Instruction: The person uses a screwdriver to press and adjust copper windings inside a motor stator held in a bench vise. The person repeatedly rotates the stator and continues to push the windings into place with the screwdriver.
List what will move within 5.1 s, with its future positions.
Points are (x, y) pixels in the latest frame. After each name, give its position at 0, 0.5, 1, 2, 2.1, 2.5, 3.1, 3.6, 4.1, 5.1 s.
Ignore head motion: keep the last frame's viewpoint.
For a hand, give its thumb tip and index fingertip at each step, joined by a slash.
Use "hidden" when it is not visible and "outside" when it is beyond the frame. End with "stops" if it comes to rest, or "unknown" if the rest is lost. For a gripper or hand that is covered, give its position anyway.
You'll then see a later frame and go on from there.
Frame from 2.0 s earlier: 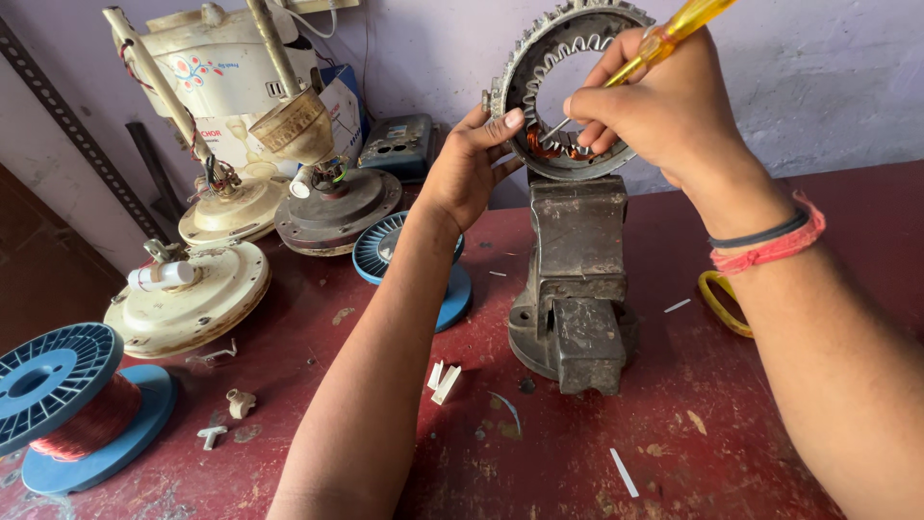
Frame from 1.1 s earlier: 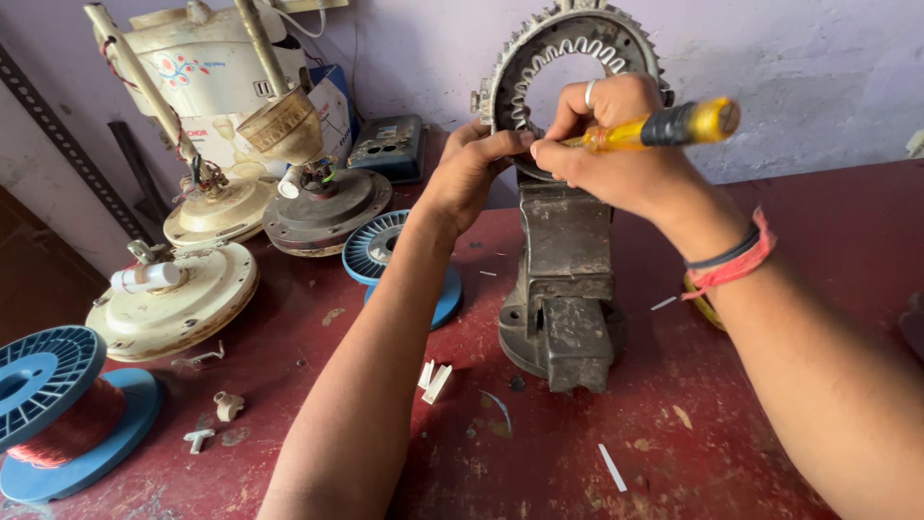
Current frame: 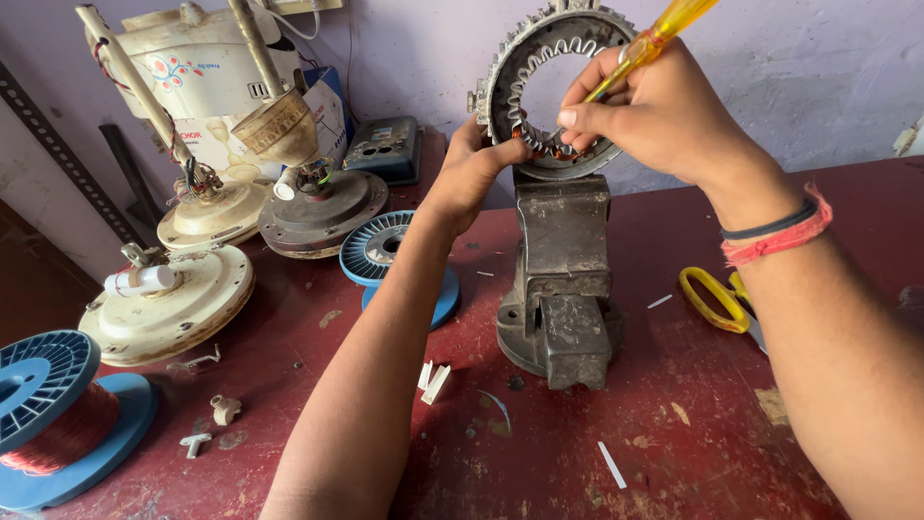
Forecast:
yellow-handled screwdriver: (647, 48) (640, 59) (631, 206) (651, 155) (615, 203) (714, 93) (693, 86) (692, 83) (693, 87) (687, 95)
right hand: (565, 116)/(570, 112) (553, 129)/(566, 121) (557, 160)/(571, 164) (555, 141)/(573, 147) (555, 157)/(569, 161) (581, 122)/(590, 121) (569, 117)/(581, 116) (571, 112)/(584, 113) (569, 117)/(589, 117) (562, 118)/(576, 119)

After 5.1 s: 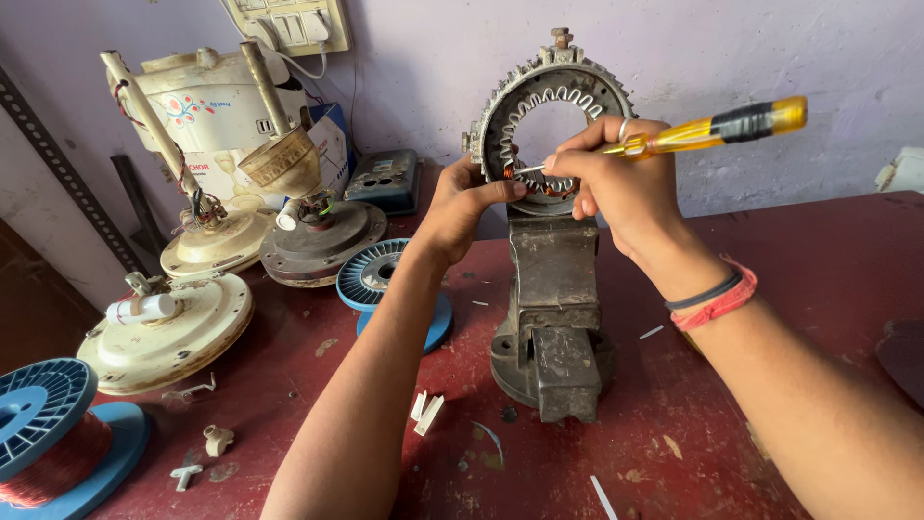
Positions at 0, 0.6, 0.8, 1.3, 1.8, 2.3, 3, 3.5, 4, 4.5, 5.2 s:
yellow-handled screwdriver: (667, 142) (672, 140) (673, 141) (669, 145) (669, 142) (660, 150) (577, 241) (576, 250) (600, 226) (648, 172) (756, 282)
right hand: (552, 160)/(565, 161) (560, 154)/(571, 154) (567, 152)/(580, 149) (557, 160)/(572, 162) (559, 155)/(573, 154) (547, 153)/(561, 160) (521, 187)/(530, 194) (524, 197)/(532, 194) (526, 186)/(534, 184) (565, 185)/(562, 179) (614, 220)/(625, 237)

